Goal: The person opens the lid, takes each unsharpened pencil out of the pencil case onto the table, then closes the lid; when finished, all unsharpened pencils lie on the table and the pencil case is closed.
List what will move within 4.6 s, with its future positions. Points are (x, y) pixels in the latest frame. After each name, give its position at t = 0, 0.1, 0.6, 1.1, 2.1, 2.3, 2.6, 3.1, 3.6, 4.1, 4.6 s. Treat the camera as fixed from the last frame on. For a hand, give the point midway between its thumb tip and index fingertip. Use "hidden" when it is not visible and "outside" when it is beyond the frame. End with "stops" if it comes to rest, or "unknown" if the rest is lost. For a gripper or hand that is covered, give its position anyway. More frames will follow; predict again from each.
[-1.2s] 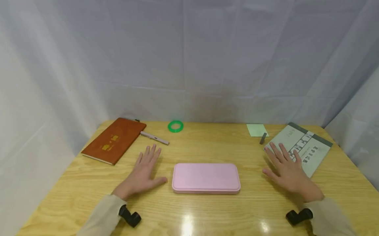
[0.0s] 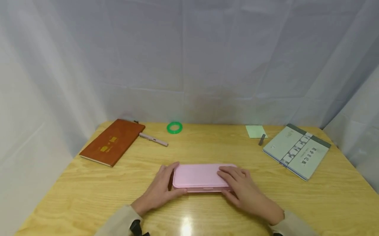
dark blue pencil: hidden hidden hidden hidden hidden hidden hidden hidden hidden (209, 178) (219, 172)
right hand: (213, 180) (211, 179) (203, 178) (204, 179) (207, 153) (207, 146) (208, 144) (209, 173) (208, 174) (208, 177) (222, 170)

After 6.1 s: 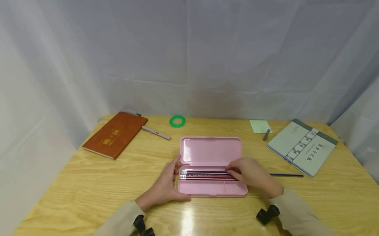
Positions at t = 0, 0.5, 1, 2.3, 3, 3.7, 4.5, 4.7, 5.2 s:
red pencil: hidden (211, 173) (212, 172) (276, 180) (275, 175) stops
dark blue pencil: hidden hidden hidden hidden hidden hidden (211, 175) (211, 175) (218, 170)
right hand: (221, 170) (211, 170) (209, 170) (271, 179) (260, 172) (219, 172) (208, 173) (207, 173) (212, 170)

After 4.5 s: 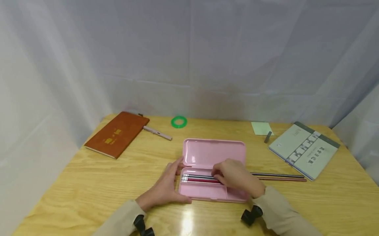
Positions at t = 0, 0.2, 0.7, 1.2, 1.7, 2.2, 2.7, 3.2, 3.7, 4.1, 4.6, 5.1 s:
dark blue pencil: (211, 176) (212, 176) (218, 171) (270, 182) (279, 186) (277, 183) stops
teal pencil: hidden hidden (213, 177) (213, 177) (213, 177) (213, 177) (213, 177) (213, 177) (213, 177) (213, 177) (217, 174) (266, 177)
right hand: (208, 174) (208, 173) (213, 171) (263, 180) (273, 185) (260, 176) (259, 175) (259, 176) (235, 170) (217, 174) (214, 172) (262, 177)

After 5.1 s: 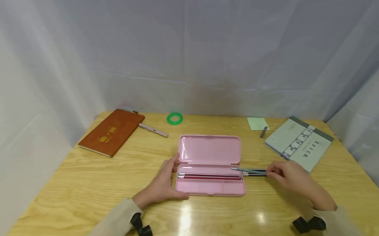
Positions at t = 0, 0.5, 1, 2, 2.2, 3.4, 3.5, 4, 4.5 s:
teal pencil: (262, 172) (276, 180) (274, 178) stops
red pencil: (209, 175) (209, 175) (209, 175) (210, 173) (210, 171) (274, 182) stops
right hand: (259, 172) (273, 178) (249, 170) (207, 171) (206, 168) (271, 181) (267, 179) (235, 170) (216, 173)

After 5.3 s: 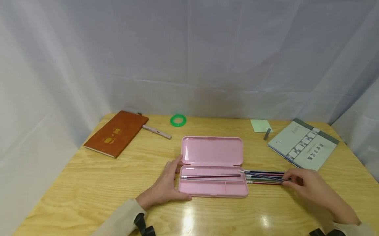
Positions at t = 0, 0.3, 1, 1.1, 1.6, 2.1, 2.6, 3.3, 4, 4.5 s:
dark blue pencil: (269, 178) (282, 189) (277, 184) stops
red pencil: (211, 176) (211, 176) (211, 176) (211, 176) (211, 176) (212, 176) (240, 172) (280, 188) stops
right hand: (273, 180) (288, 190) (275, 183) (272, 182) (241, 174) (213, 174) (242, 173) (277, 185) (250, 171) (235, 148)

